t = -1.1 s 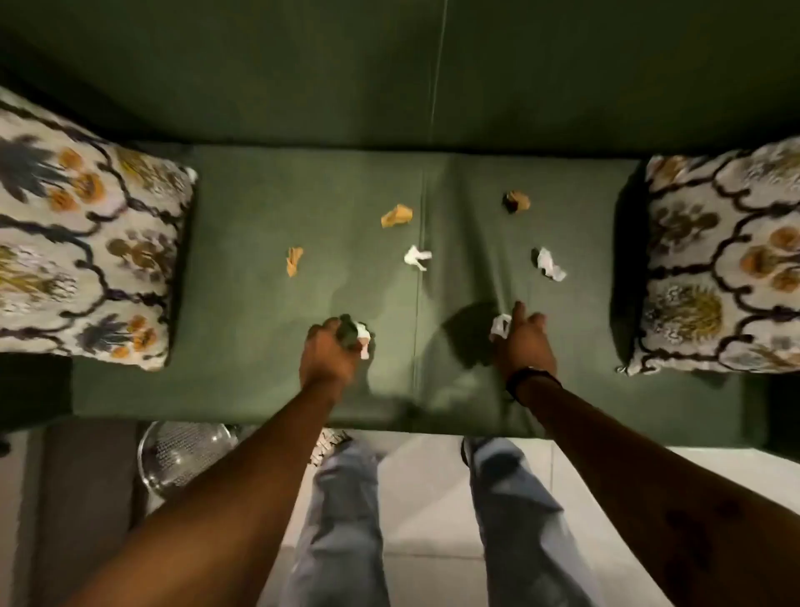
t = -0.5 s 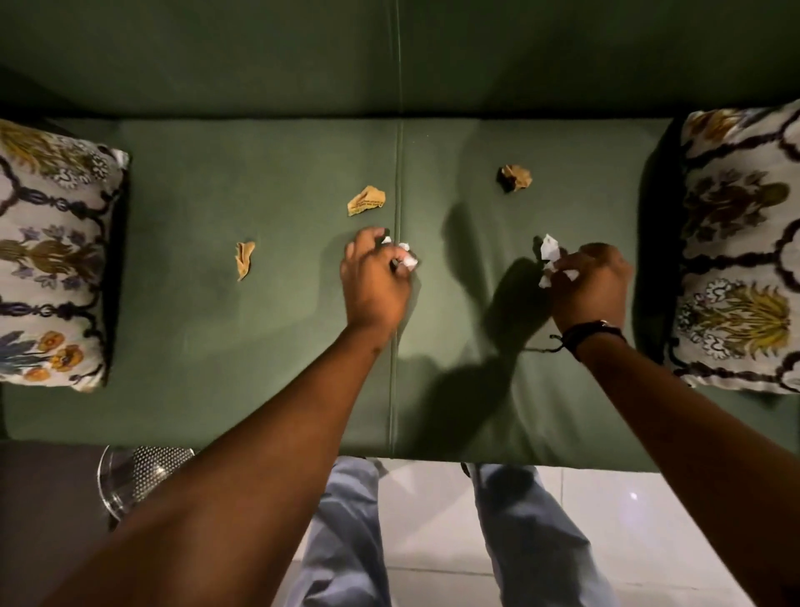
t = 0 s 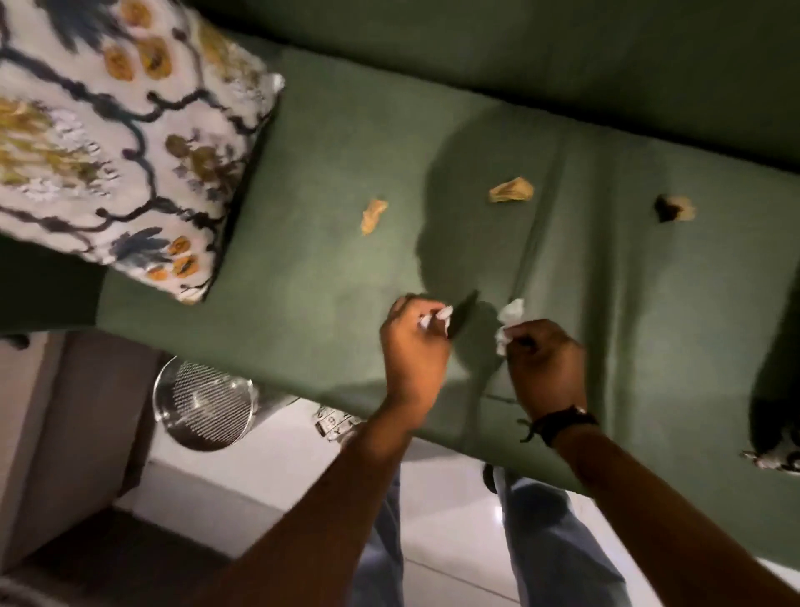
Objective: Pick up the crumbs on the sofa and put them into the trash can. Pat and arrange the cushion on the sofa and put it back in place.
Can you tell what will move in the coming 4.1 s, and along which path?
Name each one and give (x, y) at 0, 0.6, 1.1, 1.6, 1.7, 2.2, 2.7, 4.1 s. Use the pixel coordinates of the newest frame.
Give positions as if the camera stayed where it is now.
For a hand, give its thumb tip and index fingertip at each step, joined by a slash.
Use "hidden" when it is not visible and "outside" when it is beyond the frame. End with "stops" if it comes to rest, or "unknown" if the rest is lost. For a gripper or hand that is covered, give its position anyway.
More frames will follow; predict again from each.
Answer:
thin tan paper scrap: (372, 215) (372, 215) (377, 213) (441, 231) (473, 237) (272, 367) hidden hidden
crumpled brown paper ball: (675, 208) (675, 208) (675, 208) (683, 205) (677, 207) (342, 328) hidden hidden
floral patterned cushion: (119, 138) (119, 138) (119, 138) (119, 138) (119, 138) (119, 138) (119, 138) outside
left hand: (436, 320)/(444, 315) (174, 408)/(183, 397) (384, 215)/(363, 196) (459, 232)/(465, 215) (495, 236)/(500, 220) (275, 365)/(277, 355) (139, 389)/(137, 382) outside
right hand: (515, 346)/(501, 339) (217, 398)/(224, 395) (519, 215)/(512, 171) (669, 214)/(672, 207) (685, 219)/(689, 211) (342, 344)/(329, 340) (170, 383)/(189, 383) (375, 2)/outside

